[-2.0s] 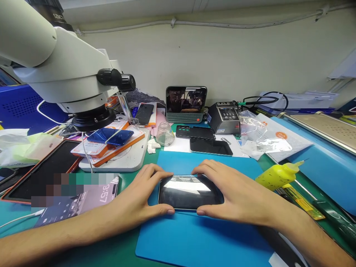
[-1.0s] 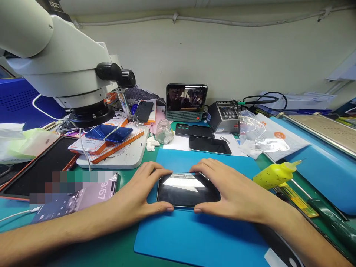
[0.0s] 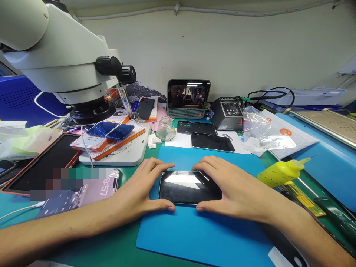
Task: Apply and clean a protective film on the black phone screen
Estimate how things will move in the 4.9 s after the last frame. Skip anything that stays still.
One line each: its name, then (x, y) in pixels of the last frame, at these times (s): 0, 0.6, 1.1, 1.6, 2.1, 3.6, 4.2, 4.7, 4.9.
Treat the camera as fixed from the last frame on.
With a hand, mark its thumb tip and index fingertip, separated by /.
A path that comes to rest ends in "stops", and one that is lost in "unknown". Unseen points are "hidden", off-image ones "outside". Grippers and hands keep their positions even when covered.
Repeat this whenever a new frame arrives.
left hand: (175, 205)/(174, 165) (174, 203)/(175, 165) (174, 203)/(175, 165) (174, 202)/(175, 164) (173, 201)/(175, 164) (172, 199)/(174, 164) stops
right hand: (194, 209)/(192, 174) (194, 212)/(192, 175) (194, 213)/(192, 175) (194, 213)/(192, 175) (193, 213)/(192, 176) (196, 215)/(191, 174) (199, 214)/(191, 174) stops

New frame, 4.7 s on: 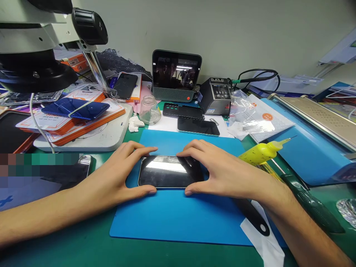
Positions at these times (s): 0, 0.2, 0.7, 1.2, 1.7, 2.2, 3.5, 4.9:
right hand: (181, 195)/(176, 157) (182, 196)/(177, 157) (181, 195)/(176, 158) (181, 195)/(176, 158) (179, 195)/(176, 158) (200, 190)/(189, 155) (200, 187)/(189, 157) (199, 189)/(190, 160)

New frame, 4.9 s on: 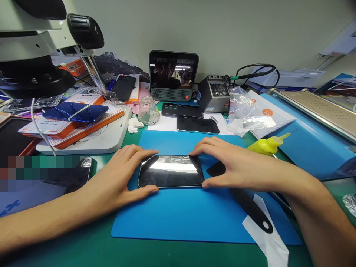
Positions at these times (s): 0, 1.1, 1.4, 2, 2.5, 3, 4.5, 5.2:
left hand: (154, 183)/(157, 152) (156, 181)/(156, 151) (157, 183)/(157, 151) (155, 182)/(156, 151) (155, 183)/(156, 151) (156, 182)/(158, 148) (157, 184)/(155, 146) (150, 181)/(154, 144)
right hand: (199, 187)/(190, 159) (199, 186)/(187, 157) (200, 187)/(187, 157) (198, 183)/(185, 157) (198, 184)/(185, 158) (196, 184)/(185, 158) (199, 184)/(186, 155) (193, 159)/(195, 168)

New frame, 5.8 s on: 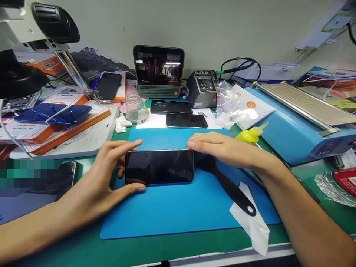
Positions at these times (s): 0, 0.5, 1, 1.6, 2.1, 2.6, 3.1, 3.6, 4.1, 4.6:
black-screen smartphone with silver frame: (159, 167) (163, 168) (165, 165) (160, 172) (161, 174) (159, 176) (158, 167) (154, 160) (154, 158) (157, 164)
left hand: (140, 176)/(139, 141) (142, 179)/(141, 141) (142, 179)/(146, 145) (135, 182)/(144, 147) (136, 181)/(143, 148) (135, 183)/(143, 147) (136, 181)/(145, 148) (131, 185)/(144, 156) (130, 177)/(141, 164) (128, 183)/(142, 163)
right hand: (183, 144)/(200, 155) (180, 148)/(202, 156) (186, 140)/(201, 157) (187, 154)/(190, 165) (188, 162)/(191, 166) (185, 178)/(184, 168) (180, 174)/(179, 162) (180, 146)/(183, 158) (191, 116)/(180, 158) (177, 143)/(170, 152)

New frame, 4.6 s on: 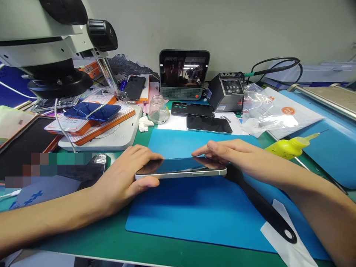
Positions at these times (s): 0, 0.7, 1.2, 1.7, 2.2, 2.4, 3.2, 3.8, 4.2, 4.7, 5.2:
black-screen smartphone with silver frame: (181, 168) (185, 168) (182, 169) (178, 170) (178, 171) (177, 171) (175, 172) (180, 154) (179, 152) (180, 154) (179, 151)
left hand: (156, 183)/(163, 164) (161, 185)/(161, 162) (164, 202)/(160, 141) (165, 211)/(160, 136) (163, 214)/(156, 130) (162, 214)/(153, 129) (165, 215)/(161, 132) (152, 153)/(168, 141) (150, 146)/(166, 138) (150, 148)/(169, 144) (150, 154)/(163, 139)
right hand: (204, 148)/(192, 156) (211, 185)/(192, 154) (212, 193)/(189, 153) (199, 187)/(187, 152) (199, 183)/(186, 151) (198, 182)/(185, 152) (196, 170)/(185, 147) (196, 162)/(189, 135) (196, 167)/(191, 134) (196, 169)/(190, 134) (199, 163)/(194, 130)

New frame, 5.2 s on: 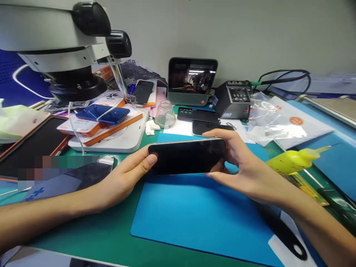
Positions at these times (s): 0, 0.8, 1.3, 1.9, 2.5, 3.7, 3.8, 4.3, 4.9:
black-screen smartphone with silver frame: (187, 157) (187, 161) (189, 163) (186, 163) (183, 163) (197, 185) (189, 187) (193, 187) (199, 170)
left hand: (160, 160)/(171, 144) (156, 156)/(167, 150) (159, 154)/(170, 158) (159, 147)/(168, 141) (157, 148)/(163, 141) unknown
right hand: (207, 171)/(203, 138) (208, 187)/(201, 143) (208, 191)/(201, 144) (207, 208)/(197, 140) (207, 198)/(195, 140) (222, 174)/(212, 141) (223, 174)/(211, 142) (221, 172)/(210, 144) (221, 178)/(205, 127)

